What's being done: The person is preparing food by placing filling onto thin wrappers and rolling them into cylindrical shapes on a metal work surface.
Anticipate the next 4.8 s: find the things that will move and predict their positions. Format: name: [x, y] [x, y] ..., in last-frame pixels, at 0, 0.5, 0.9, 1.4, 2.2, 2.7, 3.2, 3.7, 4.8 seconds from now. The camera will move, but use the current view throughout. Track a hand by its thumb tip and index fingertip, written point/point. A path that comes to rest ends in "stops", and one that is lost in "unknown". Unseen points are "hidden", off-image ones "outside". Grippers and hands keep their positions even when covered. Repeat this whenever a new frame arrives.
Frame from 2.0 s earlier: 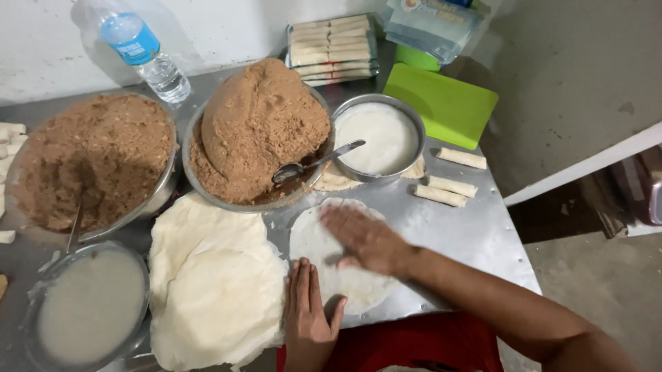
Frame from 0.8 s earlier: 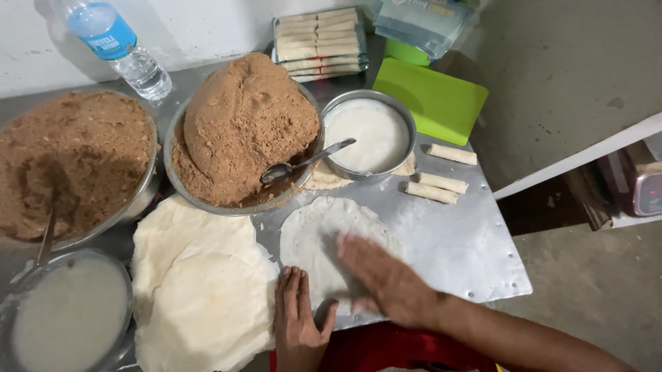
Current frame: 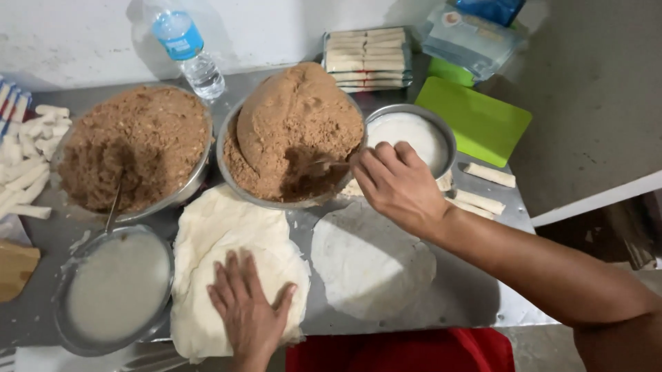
metal spoon: [336, 164] [316, 188] [389, 234] [408, 263] [356, 171] [354, 152] stops
thin spring roll wrapper: [372, 260] [372, 260] [372, 260] [372, 260] [376, 251] [368, 240] [374, 245] [385, 269] [405, 267]
left hand: [294, 285]/[245, 252] [293, 285]/[245, 253] [374, 288]/[360, 256] [393, 296]/[361, 245] [351, 286]/[359, 277] [364, 270]/[367, 262] [341, 287]/[351, 270] [367, 314]/[366, 299] [384, 308]/[394, 294]
right hand: [365, 165]/[362, 162] [347, 189]/[325, 185] [397, 228]/[402, 222] [417, 255]/[428, 254] [402, 179]/[376, 165] [379, 269]/[378, 262] [408, 278]/[393, 262] [437, 293]/[418, 275] [446, 280]/[435, 249]

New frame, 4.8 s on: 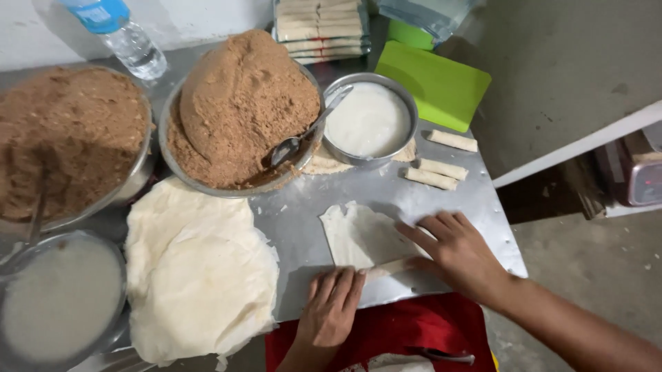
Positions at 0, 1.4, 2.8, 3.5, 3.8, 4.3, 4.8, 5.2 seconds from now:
thin spring roll wrapper: [370, 246] [355, 246] [353, 227] [348, 219] [349, 219] [344, 204] [355, 233] [449, 153]
left hand: [353, 288]/[362, 273] [349, 286]/[357, 269] [341, 247]/[349, 235] [345, 237]/[341, 227] [340, 220]/[343, 215] [339, 217]/[336, 190] [356, 236]/[351, 221] [295, 308]/[265, 279]
right hand: [412, 254]/[399, 224] [374, 297]/[371, 263] [368, 236]/[362, 237] [359, 234]/[354, 229] [356, 220]/[353, 212] [344, 236]/[344, 186] [362, 244]/[373, 234] [465, 154]/[468, 153]

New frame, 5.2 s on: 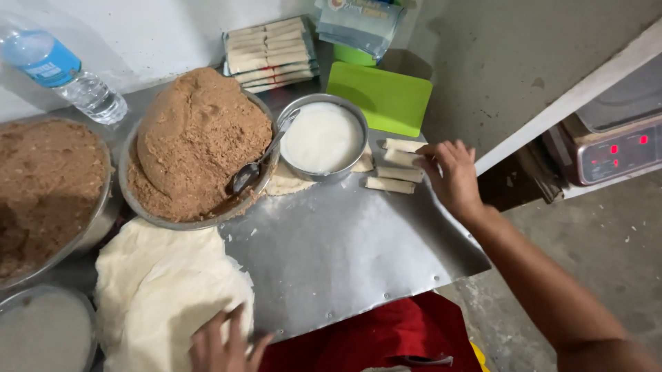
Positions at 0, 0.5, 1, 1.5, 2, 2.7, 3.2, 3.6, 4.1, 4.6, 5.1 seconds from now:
metal spoon: [265, 155] [265, 155] [265, 155] [265, 155] [265, 155] [265, 155] [265, 155] [265, 155] [249, 181] [248, 192] [346, 240]
thin spring roll wrapper: [184, 325] [217, 313] [154, 329] [279, 334] [334, 266] [318, 254] stops
left hand: [275, 331]/[241, 306] [263, 321]/[265, 317] outside/[165, 356] [268, 318]/[251, 286] [302, 239]/[293, 221] [343, 285]/[321, 244] [310, 331]/[298, 307] [236, 322]/[229, 307] [213, 299]/[191, 285] [206, 301]/[191, 286] [335, 271]/[331, 265]
right hand: [420, 159]/[423, 157] [337, 278]/[331, 253] [224, 303]/[205, 300] [277, 304]/[279, 301] [384, 237]/[378, 238] [316, 167]/[320, 158] [288, 261]/[278, 213] [288, 187]/[293, 182] [272, 176]/[250, 177] [285, 177]/[255, 183] [345, 241]/[351, 232]

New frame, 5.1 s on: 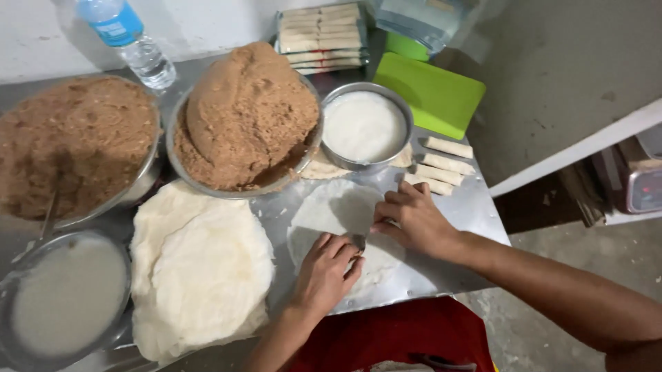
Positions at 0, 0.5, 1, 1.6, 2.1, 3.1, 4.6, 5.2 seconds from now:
metal spoon: [372, 229] [386, 228] [300, 152] [312, 147] stops
thin spring roll wrapper: [344, 236] [344, 236] [347, 224] [342, 221] [340, 217] [355, 246] [351, 230] [347, 213]
left hand: [361, 257]/[358, 250] [354, 291]/[332, 246] [324, 241]/[323, 241] [343, 257]/[342, 248] [315, 256]/[323, 243] [350, 289]/[361, 272] [341, 246]/[343, 237] [338, 258]/[341, 225]
right hand: [373, 230]/[381, 222] [392, 224]/[402, 216] [313, 154]/[311, 151] [351, 253]/[348, 243] [374, 236]/[360, 226] [402, 283]/[383, 261] [361, 236]/[357, 233] [355, 256]/[349, 219]

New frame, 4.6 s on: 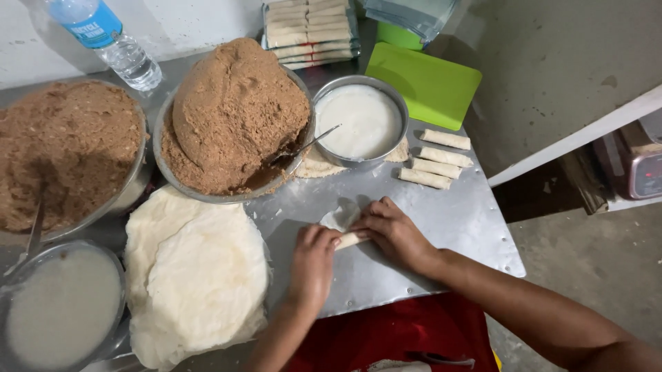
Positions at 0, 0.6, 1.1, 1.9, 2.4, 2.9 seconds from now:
thin spring roll wrapper: [346, 229] [342, 212] [335, 206] [439, 140] [443, 149] [443, 149]
thin spring roll wrapper: [205, 279] [205, 279] [205, 279] [205, 279] [325, 295] [321, 238]
left hand: [337, 245]/[340, 235] [335, 257]/[337, 224] [333, 217]/[328, 194] [256, 289]/[235, 276] [285, 291]/[289, 296] [316, 275]/[303, 260]
right hand: [358, 234]/[354, 231] [352, 255]/[344, 218] [337, 215]/[334, 192] [436, 150]/[438, 142] [330, 244]/[321, 227] [316, 272]/[312, 269]

